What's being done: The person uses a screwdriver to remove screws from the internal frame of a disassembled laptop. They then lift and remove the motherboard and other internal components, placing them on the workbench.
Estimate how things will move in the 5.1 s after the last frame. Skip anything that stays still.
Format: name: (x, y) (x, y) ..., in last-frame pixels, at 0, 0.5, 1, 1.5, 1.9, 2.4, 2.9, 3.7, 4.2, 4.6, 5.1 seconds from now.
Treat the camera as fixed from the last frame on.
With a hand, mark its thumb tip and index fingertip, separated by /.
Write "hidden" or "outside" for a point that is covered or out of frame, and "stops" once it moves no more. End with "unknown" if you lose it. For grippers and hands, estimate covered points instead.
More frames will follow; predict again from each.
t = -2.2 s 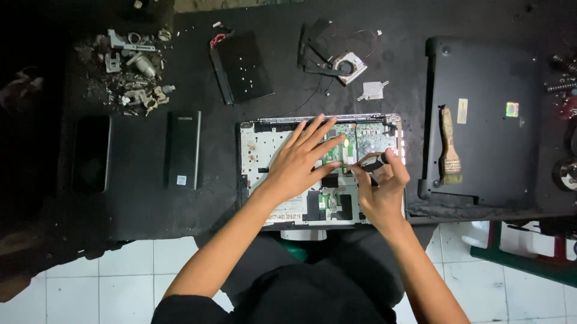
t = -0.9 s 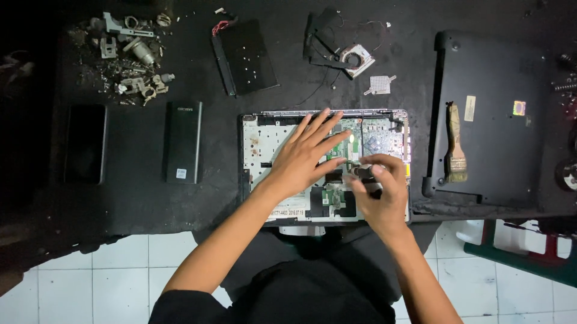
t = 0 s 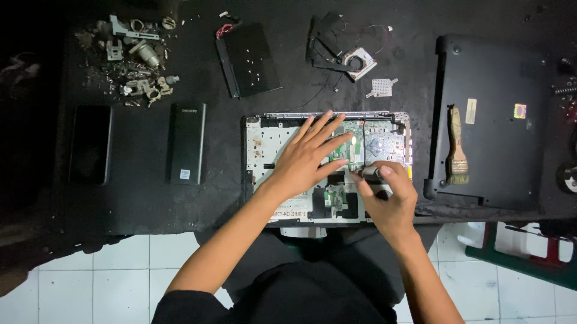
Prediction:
black and silver screwdriver: (371, 172) (376, 173) (372, 173) (372, 174) (372, 172) (402, 163) (403, 147) (388, 142) (389, 145) (390, 146) (435, 162)
tiny metal screw: hidden hidden hidden hidden hidden (352, 163) (337, 145) hidden hidden hidden hidden
left hand: (349, 163)/(353, 136) (349, 163)/(353, 136) (348, 164)/(353, 137) (349, 163)/(353, 136) (349, 163)/(353, 136) (350, 165)/(350, 151) (335, 150)/(335, 147) (250, 47)/(248, 46) (248, 50)/(243, 42) (249, 53)/(247, 44) (343, 120)/(343, 110)
right hand: (356, 178)/(383, 163) (359, 177)/(389, 162) (359, 178)/(386, 164) (359, 178)/(383, 165) (360, 177)/(384, 166) (385, 167)/(442, 162) (388, 146)/(435, 141) (370, 152)/(409, 132) (371, 154)/(408, 134) (371, 154)/(408, 133) (411, 159)/(484, 153)

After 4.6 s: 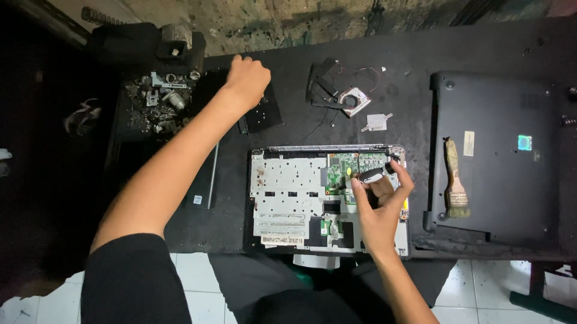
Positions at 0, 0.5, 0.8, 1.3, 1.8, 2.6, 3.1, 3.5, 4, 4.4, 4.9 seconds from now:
black and silver screwdriver: (373, 176) (414, 192) (506, 181) (498, 178) stops
laptop motherboard: (364, 167) (364, 167) (364, 167) (369, 176) (371, 176) (376, 156) (365, 123) (365, 115) (370, 117) (370, 114) (366, 110)
left hand: (258, 94)/(257, 87) (331, 151)/(333, 142) (340, 201)/(347, 161) (345, 203)/(356, 164) (353, 204)/(364, 167) (353, 160)/(364, 147) (346, 121)/(346, 103) (352, 106)/(352, 91) (354, 103)/(356, 89) (393, 149)/(399, 136) (392, 142)/(394, 134)
right hand: (356, 183)/(389, 164) (392, 188)/(459, 183) (497, 186)/(556, 151) (485, 180)/(511, 159) (490, 181)/(510, 162) stops

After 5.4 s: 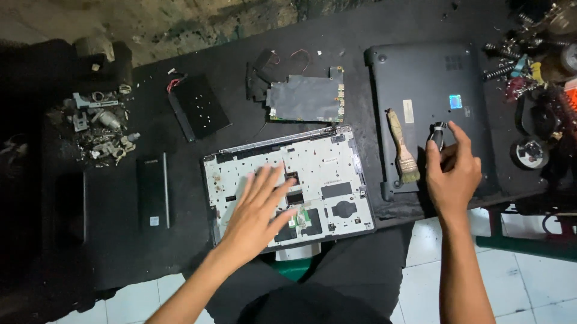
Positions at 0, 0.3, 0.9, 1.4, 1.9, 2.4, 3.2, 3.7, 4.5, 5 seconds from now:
black and silver screwdriver: (437, 138) (436, 138) (402, 114) (366, 112) (362, 112) (356, 118) (358, 118) stops
left hand: (294, 213)/(294, 178) (287, 213)/(284, 179) (287, 212)/(279, 176) stops
right hand: (433, 145)/(448, 125) (430, 145)/(447, 131) (384, 123)/(433, 94) (358, 117)/(385, 96) (355, 119)/(378, 98) (344, 126)/(366, 108) (342, 123)/(374, 99) (342, 125)/(371, 102) (346, 121)/(378, 100) (347, 122)/(379, 100)

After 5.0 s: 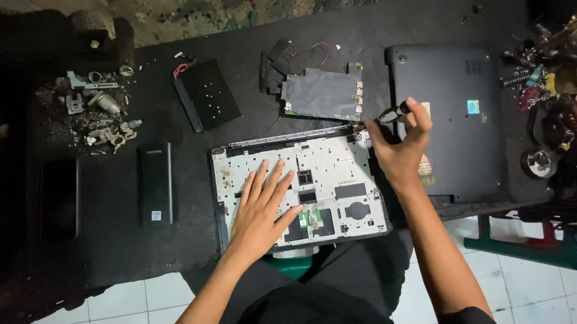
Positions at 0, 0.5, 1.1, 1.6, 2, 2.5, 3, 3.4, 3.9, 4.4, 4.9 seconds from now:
black and silver screwdriver: (388, 116) (387, 117) (389, 116) (396, 114) (411, 110) (399, 110) (388, 118) (388, 117) (405, 111) (413, 115) (400, 117)
tiny metal screw: hidden hidden hidden hidden hidden hidden hidden hidden (362, 128) (360, 129) (217, 103)
left hand: (303, 208)/(294, 173) (302, 208)/(293, 174) (302, 208)/(293, 174) (302, 210)/(293, 175) (324, 170)/(323, 151) (358, 141)/(357, 131) (358, 141)/(354, 134) (357, 140)/(350, 136) (356, 140)/(355, 131) (355, 133)/(354, 126) (215, 106)/(217, 102)
right hand: (368, 121)/(410, 100) (368, 121)/(408, 101) (375, 120)/(412, 98) (375, 114)/(420, 93) (392, 110)/(446, 92) (383, 114)/(430, 93) (372, 121)/(410, 102) (368, 121)/(412, 98) (385, 114)/(437, 92) (398, 115)/(447, 100) (382, 118)/(426, 100)

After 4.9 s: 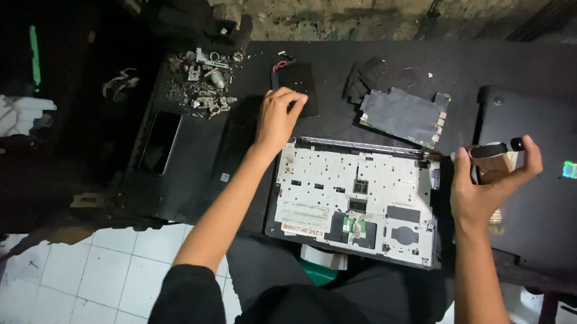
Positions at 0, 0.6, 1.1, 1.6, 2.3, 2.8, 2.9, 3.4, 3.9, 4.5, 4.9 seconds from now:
black and silver screwdriver: (484, 151) (482, 151) (473, 155) (300, 118) (299, 116) (294, 130) (293, 131) (295, 126) stops
left hand: (304, 99)/(306, 97) (310, 106)/(309, 102) (321, 202)/(319, 166) (317, 196)/(311, 169) (314, 195)/(310, 168) (314, 195)/(308, 173) (315, 195)/(309, 172) stops
right hand: (463, 149)/(521, 140) (461, 151)/(515, 140) (457, 144)/(515, 150) (297, 130)/(309, 101) (296, 129)/(306, 101) (290, 140)/(289, 121) (285, 141)/(290, 122) (286, 138)/(296, 114) (290, 139)/(302, 112) (289, 138)/(300, 112) (286, 137)/(301, 106)

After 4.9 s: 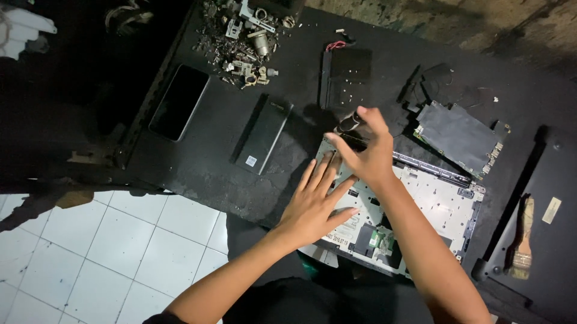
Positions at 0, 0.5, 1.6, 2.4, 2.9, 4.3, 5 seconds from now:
black and silver screwdriver: (348, 123) (348, 123) (369, 113) (386, 107) (410, 106) (445, 103) (497, 237)
tiny metal screw: hidden hidden hidden (344, 132) (348, 87) hidden hidden
left hand: (357, 209)/(355, 177) (358, 210)/(356, 178) (359, 211)/(356, 180) (344, 133)/(344, 133) (344, 87)/(342, 88) (370, 227)/(375, 196) (373, 226)/(382, 199)
right hand: (332, 135)/(362, 106) (331, 133)/(362, 106) (353, 121)/(392, 94) (372, 111)/(421, 86) (399, 103)/(453, 93) (431, 101)/(515, 84) (476, 238)/(515, 223)

